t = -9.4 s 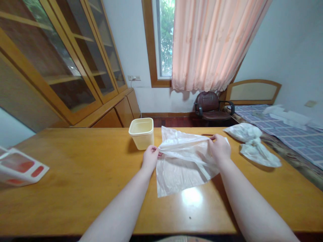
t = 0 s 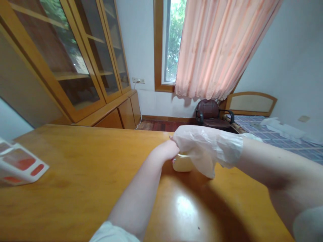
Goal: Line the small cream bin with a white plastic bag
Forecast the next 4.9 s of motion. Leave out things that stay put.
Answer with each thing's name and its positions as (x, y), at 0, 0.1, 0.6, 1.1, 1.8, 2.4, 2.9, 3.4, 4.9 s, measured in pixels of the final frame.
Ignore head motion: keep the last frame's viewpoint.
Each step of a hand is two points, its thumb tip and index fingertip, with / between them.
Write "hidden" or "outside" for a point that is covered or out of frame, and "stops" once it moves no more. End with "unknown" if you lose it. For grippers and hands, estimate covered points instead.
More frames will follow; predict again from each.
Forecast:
white plastic bag: hidden hidden (205, 152) (194, 155) (197, 160) (190, 159) (196, 159) (190, 154) (188, 158)

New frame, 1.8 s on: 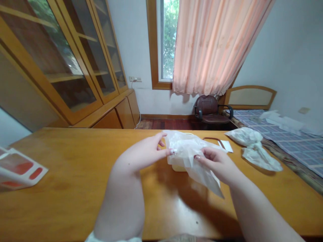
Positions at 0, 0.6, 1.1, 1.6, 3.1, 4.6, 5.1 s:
white plastic bag: (192, 157) (186, 156) (193, 156) (186, 152) (185, 155) (185, 163) (187, 156)
left hand: (173, 150)/(170, 136) (155, 130)/(157, 121) (172, 141)/(172, 130) (161, 125)/(159, 120) (163, 133)/(162, 133) (172, 144)/(173, 144) (171, 138)/(170, 141)
right hand: (194, 158)/(197, 163) (191, 134)/(188, 125) (192, 132)/(191, 127) (200, 124)/(199, 125) (193, 133)/(192, 132) (196, 137)/(195, 137) (200, 134)/(199, 133)

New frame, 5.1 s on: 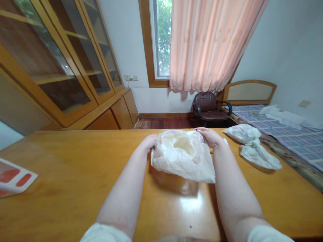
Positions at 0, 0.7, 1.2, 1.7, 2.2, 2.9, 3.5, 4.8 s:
white plastic bag: (182, 156) (185, 164) (186, 165) (189, 160) (189, 160) (186, 158) (183, 147) (178, 148)
left hand: (165, 138)/(165, 141) (181, 164)/(183, 155) (186, 173)/(175, 171) (187, 173)/(182, 166) (184, 164)/(188, 151) (176, 165)/(178, 169) (178, 158)/(176, 159) (164, 154)/(169, 155)
right hand: (195, 133)/(195, 132) (190, 159)/(186, 151) (197, 170)/(190, 159) (189, 143)/(189, 142) (187, 152)/(182, 152) (200, 149)/(201, 153) (186, 176)/(183, 164) (191, 156)/(181, 156)

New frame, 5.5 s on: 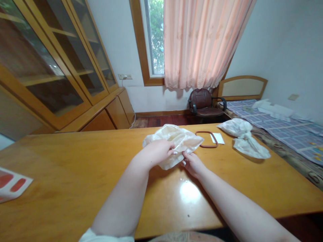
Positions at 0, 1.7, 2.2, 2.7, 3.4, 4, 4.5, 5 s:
left hand: (175, 152)/(173, 154) (172, 153)/(175, 155) (183, 150)/(179, 149) (178, 141)/(181, 142) (179, 155)/(179, 154) (184, 156)/(178, 155) (170, 152)/(175, 151) (169, 137)/(170, 134)
right hand: (182, 152)/(178, 149) (188, 146)/(183, 145) (186, 148)/(182, 145) (188, 148)/(184, 146) (196, 144)/(181, 146) (177, 163)/(178, 166) (184, 156)/(183, 157) (183, 154)/(182, 156)

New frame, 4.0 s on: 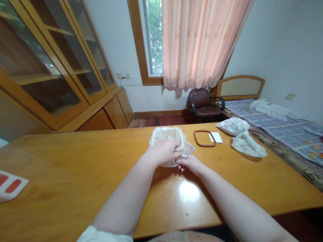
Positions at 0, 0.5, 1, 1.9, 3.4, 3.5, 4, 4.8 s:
left hand: (182, 155)/(176, 154) (169, 151)/(174, 150) (167, 136)/(168, 134) (169, 148)/(171, 149) (172, 151)/(170, 150) (170, 152)/(170, 147) (167, 150)/(167, 153) (172, 148)/(170, 146)
right hand: (175, 162)/(177, 165) (182, 155)/(182, 156) (181, 153)/(181, 155) unknown

